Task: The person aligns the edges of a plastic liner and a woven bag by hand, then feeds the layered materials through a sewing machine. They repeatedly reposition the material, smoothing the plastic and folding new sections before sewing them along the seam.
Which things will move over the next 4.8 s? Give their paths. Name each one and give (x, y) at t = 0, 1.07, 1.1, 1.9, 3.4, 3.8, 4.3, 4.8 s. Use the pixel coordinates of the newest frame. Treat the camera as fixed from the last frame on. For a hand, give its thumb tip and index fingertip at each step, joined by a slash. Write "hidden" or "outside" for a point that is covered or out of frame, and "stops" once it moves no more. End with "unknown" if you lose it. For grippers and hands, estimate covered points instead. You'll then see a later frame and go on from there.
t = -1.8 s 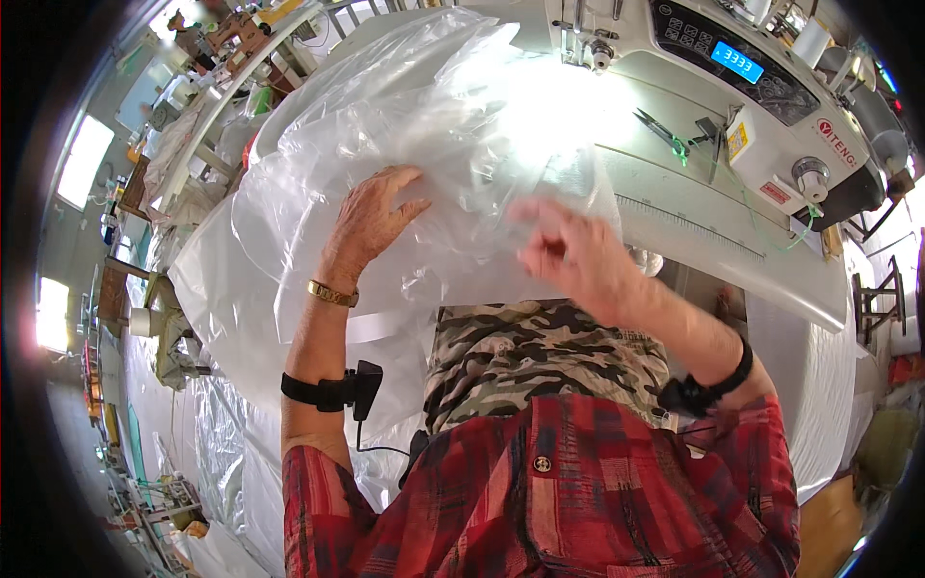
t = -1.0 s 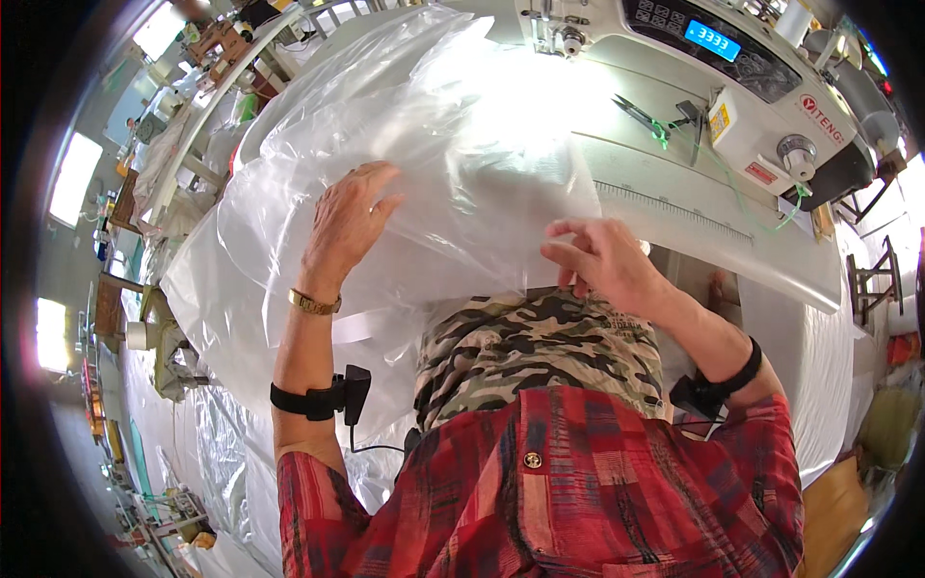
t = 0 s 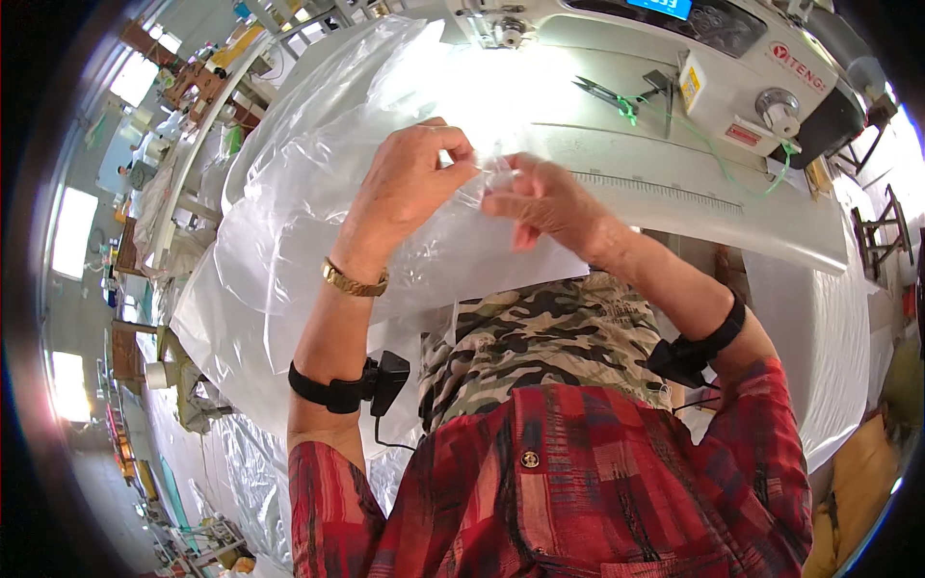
clear plastic liner: (376, 188) (395, 223) (395, 223) (411, 162) (427, 173) (411, 175) stops
left hand: (476, 162)/(464, 154) (462, 123)/(445, 135) (461, 122)/(444, 134) (465, 123)/(457, 126) (511, 166)/(507, 169) (494, 148)/(487, 155) (483, 140)/(466, 154) (510, 156)/(502, 155)
right hand: (487, 194)/(490, 178) (508, 334)/(507, 345) (520, 335)/(517, 349) (508, 176)/(516, 164) (565, 276)/(580, 238) (576, 275)/(578, 280) (588, 266)/(599, 251) (559, 270)/(563, 276)

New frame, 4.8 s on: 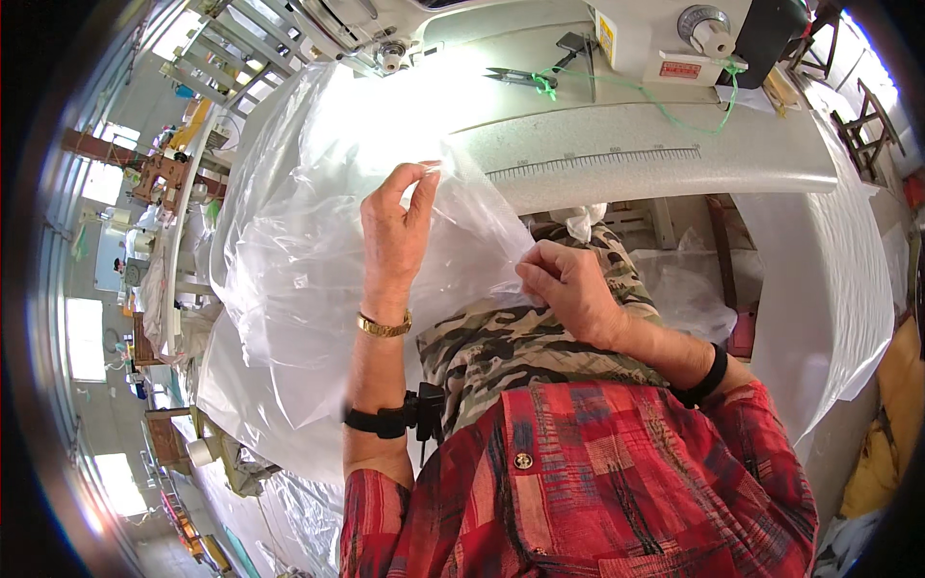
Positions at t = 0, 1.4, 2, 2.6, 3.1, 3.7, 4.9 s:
clear plastic liner: (347, 224) (331, 222) (347, 231) (346, 247) (345, 244) (319, 227) (328, 230)
white woven bag: (318, 318) (302, 314) (323, 335) (327, 352) (321, 353) (287, 338) (302, 338)
left hand: (434, 175)/(430, 175) (474, 222)/(470, 211) (527, 336)/(522, 326) (496, 269)/(497, 254) (503, 286)/(509, 272) (511, 316)/(508, 292) (487, 316)/(495, 294)
right hand: (518, 271)/(526, 275) (505, 275)/(522, 274) (546, 293)/(526, 262) (531, 298)/(536, 289) (502, 261)/(525, 269) (484, 266)/(479, 279) (426, 172)/(421, 152)

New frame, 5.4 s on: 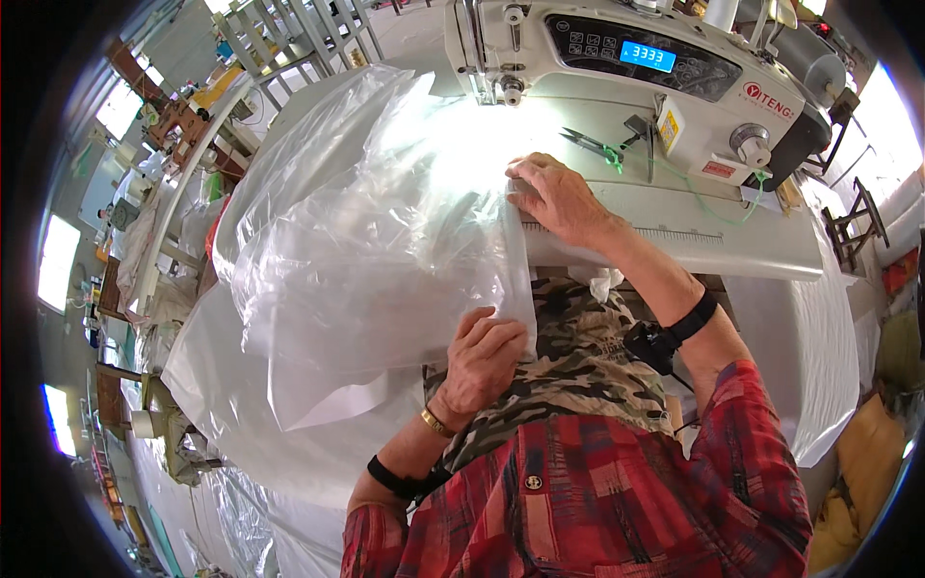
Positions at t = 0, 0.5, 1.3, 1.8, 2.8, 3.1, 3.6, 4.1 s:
clear plastic liner: (376, 238) (374, 236) (376, 237) (377, 238) (372, 203) (358, 194) (341, 200) (336, 198)
white woven bag: (332, 340) (331, 336) (335, 335) (336, 334) (327, 286) (314, 280) (297, 293) (289, 281)
left hand: (515, 351)/(527, 337) (507, 358)/(525, 341) (503, 355)/(519, 342) (506, 350)/(517, 343) (484, 276)/(491, 277) (480, 233)/(479, 235) (478, 179)/(474, 186) (486, 178)/(479, 170)
right hand: (512, 191)/(515, 172) (510, 221)/(501, 220) (510, 216)/(499, 224) (503, 224)/(494, 220) (474, 241)/(463, 188) (480, 200)/(456, 167) (515, 169)/(508, 167) (503, 183)/(504, 174)

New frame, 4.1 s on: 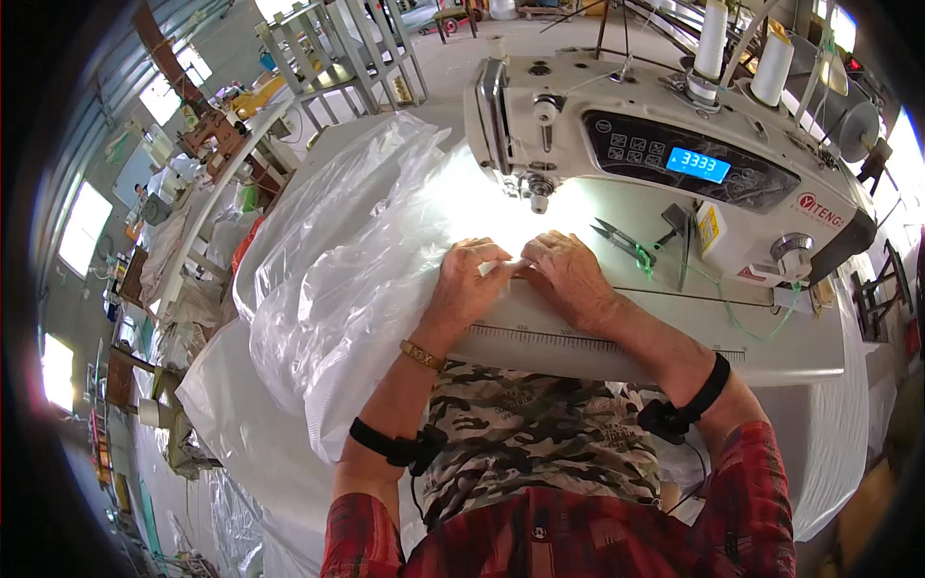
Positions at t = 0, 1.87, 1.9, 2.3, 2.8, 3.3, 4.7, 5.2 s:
white woven bag: (303, 354) (308, 353) (308, 353) (303, 349) (312, 345) (302, 349) (311, 335) (305, 347)
left hand: (510, 267)/(503, 258) (513, 266)/(500, 258) (512, 268)/(498, 258) (508, 261)/(496, 263) (511, 254)/(496, 253) (508, 267)/(504, 263) (503, 247)/(493, 225) (497, 248)/(497, 233)
right hand: (527, 275)/(529, 265) (529, 271)/(529, 265) (530, 270)/(530, 265) (532, 256)/(536, 254) (533, 261)/(531, 244) (545, 276)/(536, 261) (550, 261)/(542, 251) (553, 259)/(545, 252)

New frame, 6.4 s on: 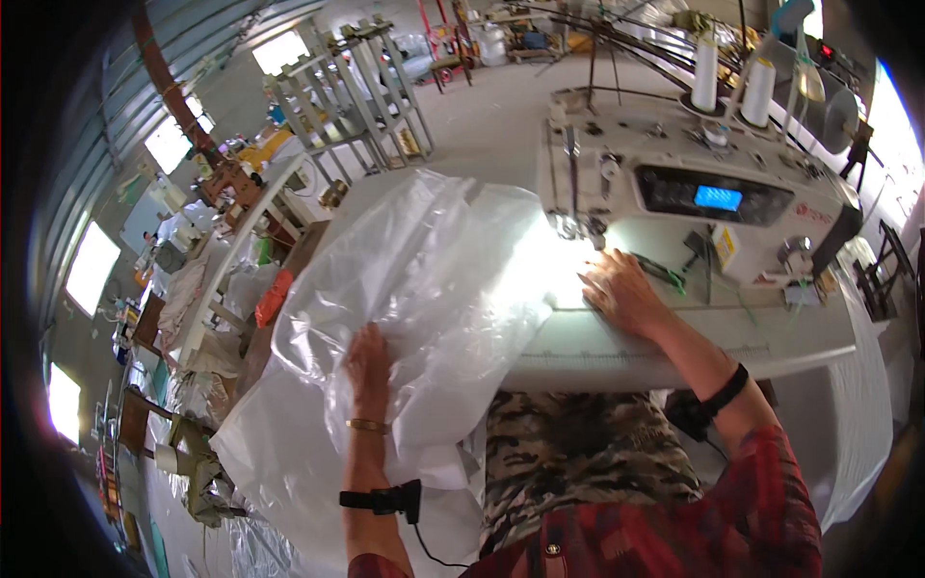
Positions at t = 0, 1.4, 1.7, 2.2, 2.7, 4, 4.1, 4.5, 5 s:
clear plastic liner: (412, 303) (450, 404) (450, 411) (452, 429) (444, 425) (454, 372) (454, 363) (442, 339) (423, 338)
white woven bag: (361, 383) (409, 453) (413, 469) (417, 479) (423, 480) (422, 424) (421, 416) (405, 408) (396, 416)
left hand: (378, 339)/(374, 337) (549, 438)/(540, 436) (542, 469)/(538, 464) (551, 497)/(545, 500) (543, 511)/(544, 507) (545, 470)/(550, 454) (545, 451)/(550, 434) (554, 355)/(553, 349) (567, 304)/(561, 293)
right hand: (589, 291)/(587, 277) (550, 487)/(541, 493) (548, 514)/(545, 510) (544, 551)/(552, 542) (580, 361)/(570, 351) (561, 315)/(575, 300) (561, 317)/(577, 304) (564, 314)/(572, 299) (581, 301)/(575, 292)

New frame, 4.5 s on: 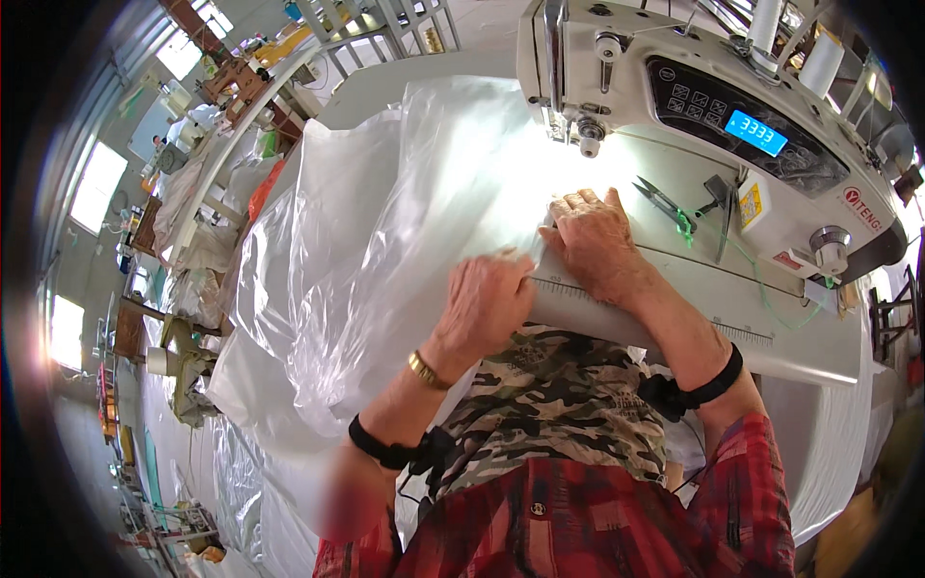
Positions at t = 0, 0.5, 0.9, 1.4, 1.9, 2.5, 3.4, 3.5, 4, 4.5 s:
clear plastic liner: (397, 238) (383, 236) (373, 262) (304, 305) (333, 283) (322, 299) (295, 349) (296, 365) (330, 367) (293, 386)
white woven bag: (354, 311) (347, 318) (360, 368) (362, 371) (336, 395) (336, 395) (339, 431) (329, 454) (304, 508) (304, 508)
left hand: (521, 276)/(523, 269) (550, 220)/(547, 206) (383, 382)/(366, 364) (148, 324)/(113, 332) (350, 375)/(322, 352) (370, 398)/(364, 390) (184, 481)/(168, 470) (198, 471)/(187, 457) (287, 456)/(280, 451) (171, 431)/(176, 430)
right hand: (545, 231)/(558, 216) (570, 221)/(567, 209) (581, 205)/(575, 181) (590, 202)/(577, 169) (433, 388)/(414, 381) (382, 312)/(378, 308) (348, 418)/(352, 428) (338, 445)/(339, 445) (254, 412)/(256, 409) (230, 278)/(235, 315)

